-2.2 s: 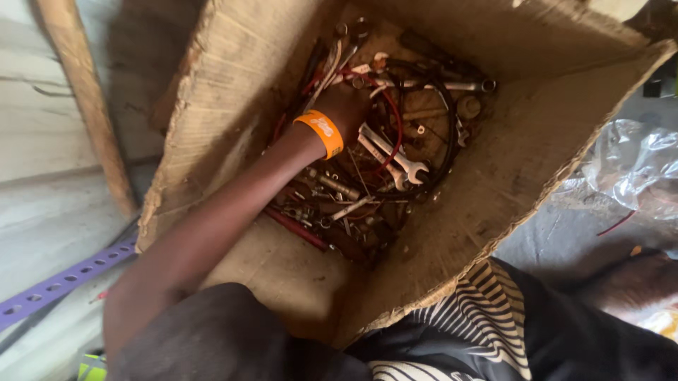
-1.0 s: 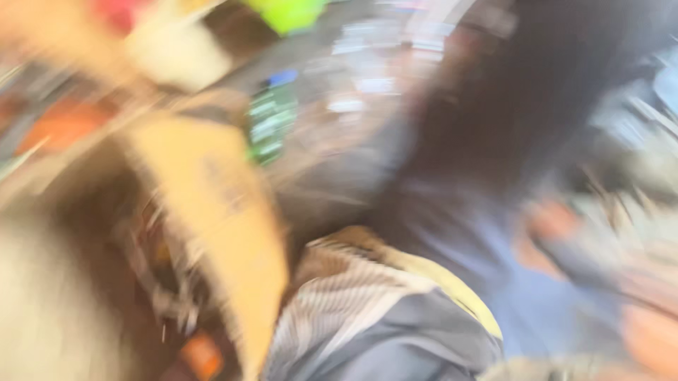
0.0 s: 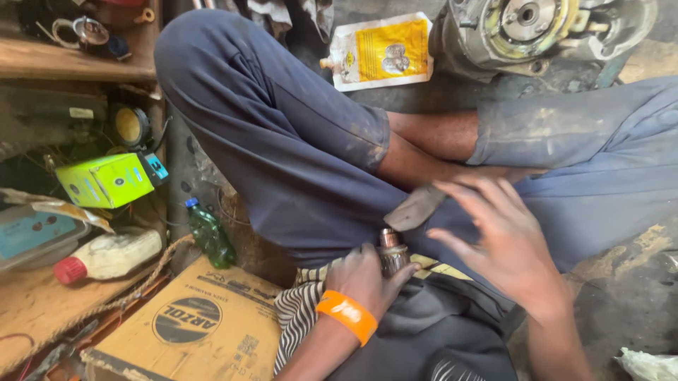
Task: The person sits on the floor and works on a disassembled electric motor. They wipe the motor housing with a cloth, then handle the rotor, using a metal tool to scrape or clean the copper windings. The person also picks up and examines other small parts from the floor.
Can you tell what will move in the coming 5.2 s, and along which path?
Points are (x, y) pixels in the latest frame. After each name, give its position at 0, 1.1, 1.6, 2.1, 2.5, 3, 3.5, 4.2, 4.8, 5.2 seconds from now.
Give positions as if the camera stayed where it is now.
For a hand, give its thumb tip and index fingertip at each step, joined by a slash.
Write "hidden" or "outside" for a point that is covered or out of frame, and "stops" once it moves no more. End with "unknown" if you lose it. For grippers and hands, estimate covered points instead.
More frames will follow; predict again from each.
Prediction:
motor rotor with copper commutator: (393, 257) (455, 219) (450, 225) (439, 201) (464, 205) (434, 217) (418, 215) (429, 226) (425, 211) (422, 200)
small grey piece of sandpaper: (414, 208) (482, 247) (452, 254) (460, 237) (478, 236) (440, 231) (430, 220) (440, 259) hidden hidden
left hand: (405, 264)/(370, 262) (444, 210)/(456, 186) (435, 214)/(438, 197) (420, 204)/(434, 185) (440, 215)/(467, 184) (423, 224)/(437, 197) (396, 229)/(406, 207) (404, 236)/(411, 218) (394, 218)/(398, 205) (381, 222)/(389, 200)
right hand: (435, 235)/(437, 188) (496, 241)/(481, 223) (439, 247)/(457, 256) (432, 224)/(455, 242) (467, 224)/(461, 248) (427, 247)/(442, 256) (414, 235)/(433, 235) (417, 249)/(419, 255) (404, 228)/(415, 221) (411, 232)/(415, 212)

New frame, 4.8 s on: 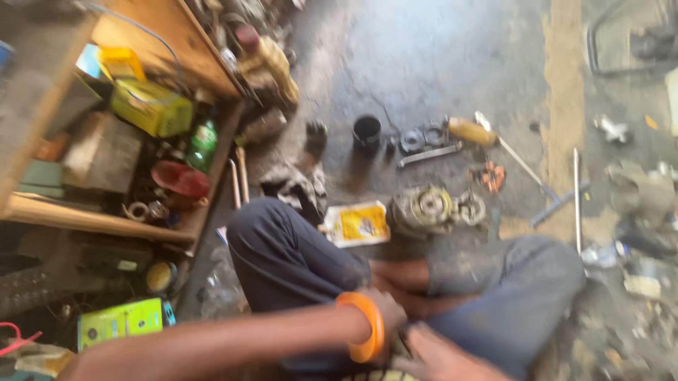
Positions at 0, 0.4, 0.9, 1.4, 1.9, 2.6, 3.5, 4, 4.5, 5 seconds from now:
motor rotor with copper commutator: (408, 332) (404, 323) (399, 336) (394, 349) (403, 344) (416, 336) (417, 353) (412, 346) (405, 351) (408, 352)
small grey piece of sandpaper: hidden hidden hidden (403, 357) (413, 360) (428, 365) outside (416, 363) stops
left hand: (385, 346)/(386, 335) (377, 345)/(380, 327) (394, 366)/(391, 357) (390, 357)/(387, 338) (400, 361)/(399, 348) (402, 339)/(407, 325) (414, 367)/(409, 349) (412, 367)/(415, 344) (397, 359)/(402, 342) (409, 362)/(410, 351)
right hand: (395, 355)/(402, 349) (401, 355)/(401, 337) outside/(402, 380) (389, 377)/(401, 379) outside/(401, 380) (412, 365)/(407, 371) outside (414, 376)/(414, 377) outside outside

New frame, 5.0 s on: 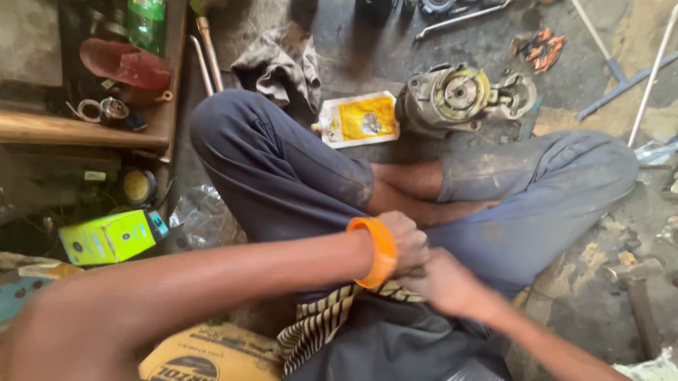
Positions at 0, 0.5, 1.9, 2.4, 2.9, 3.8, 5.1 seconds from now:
motor rotor with copper commutator: (413, 253) (416, 254) (403, 250) (401, 250) (420, 266) hidden hidden
small grey piece of sandpaper: (420, 260) (424, 262) (468, 224) (441, 251) (440, 275) hidden hidden
left hand: (413, 263)/(415, 252) (413, 262)/(415, 251) (400, 260)/(402, 240) (400, 265)/(397, 241) (409, 271)/(408, 254) (390, 281)/(391, 266) (393, 267)/(404, 247)
right hand: (406, 284)/(405, 287) (414, 288)/(424, 289) (484, 224)/(480, 212) (453, 248)/(433, 231) (433, 288)/(431, 291) (388, 284)/(403, 284) (398, 274)/(416, 285)

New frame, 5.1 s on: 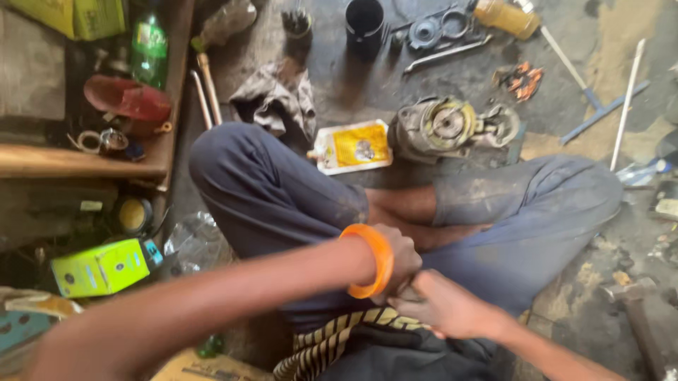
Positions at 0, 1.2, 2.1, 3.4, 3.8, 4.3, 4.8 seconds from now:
motor rotor with copper commutator: hidden hidden (429, 262) (415, 266) (415, 303) (412, 295) hidden
small grey piece of sandpaper: hidden hidden (493, 262) (435, 282) (430, 330) (425, 326) hidden
left hand: (392, 293)/(402, 273) (408, 288)/(412, 269) (418, 263)/(427, 240) (408, 277)/(408, 256) (408, 302)/(403, 290) (406, 298)/(401, 284) (418, 291)/(413, 274)
right hand: (397, 301)/(416, 312) (402, 303)/(412, 324) (509, 266)/(492, 244) (456, 278)/(448, 269) (414, 330)/(424, 343) (407, 318)/(422, 327) (414, 306)/(437, 328)

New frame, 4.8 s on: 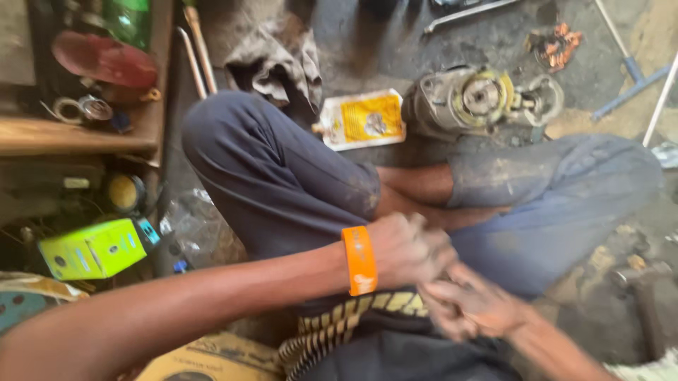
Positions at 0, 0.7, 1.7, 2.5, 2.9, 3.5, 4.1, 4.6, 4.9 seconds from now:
motor rotor with copper commutator: hidden hidden (430, 251) (419, 240) (411, 231) (459, 228) (482, 261) (462, 313) (463, 326)
left hand: (432, 277)/(427, 259) (436, 265)/(435, 247) (426, 245)/(430, 235) (437, 241)/(443, 230) (358, 193)/(351, 220) (471, 237)/(487, 210) (498, 279)/(521, 255) (475, 265)/(479, 295) (468, 272)/(456, 308)
right hand: (426, 291)/(448, 313) (418, 279)/(423, 282) (424, 271)/(418, 278) (424, 263)/(435, 276) (408, 258)/(412, 263) (489, 340)/(493, 272) (586, 346)/(557, 300) (537, 328)/(496, 289) (536, 340)/(492, 288)

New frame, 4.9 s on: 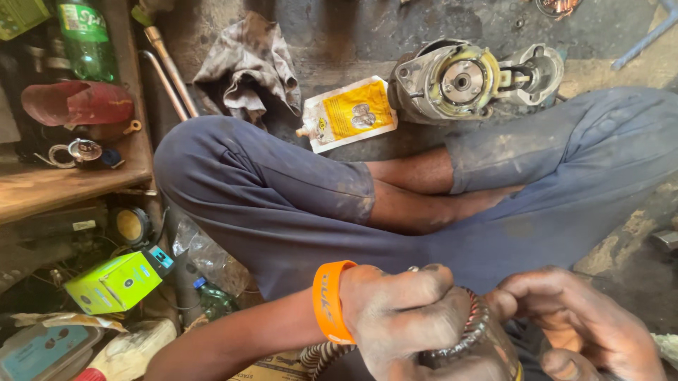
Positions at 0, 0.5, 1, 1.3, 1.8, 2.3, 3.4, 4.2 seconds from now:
motor rotor with copper commutator: (469, 341) (415, 263) (427, 207) (397, 144) (339, 97) (326, 99) (336, 109) (335, 112)
flat blue-green hacksaw blade: (552, 85) (552, 85) hidden hidden hidden outside (446, 156) (424, 159)
left hand: (466, 287)/(455, 330) (337, 191)/(263, 126) (426, 172)/(444, 170) (398, 107)/(412, 113) (331, 64)/(342, 66) (314, 68)/(328, 67) (320, 81)/(337, 69) (334, 80)/(342, 86)
right hand: (555, 350)/(506, 286) (445, 278)/(407, 251) (566, 194)/(542, 191) (579, 72)/(587, 41) (579, 53)/(585, 32) outside (375, 147)/(388, 135) (353, 143)/(353, 124)

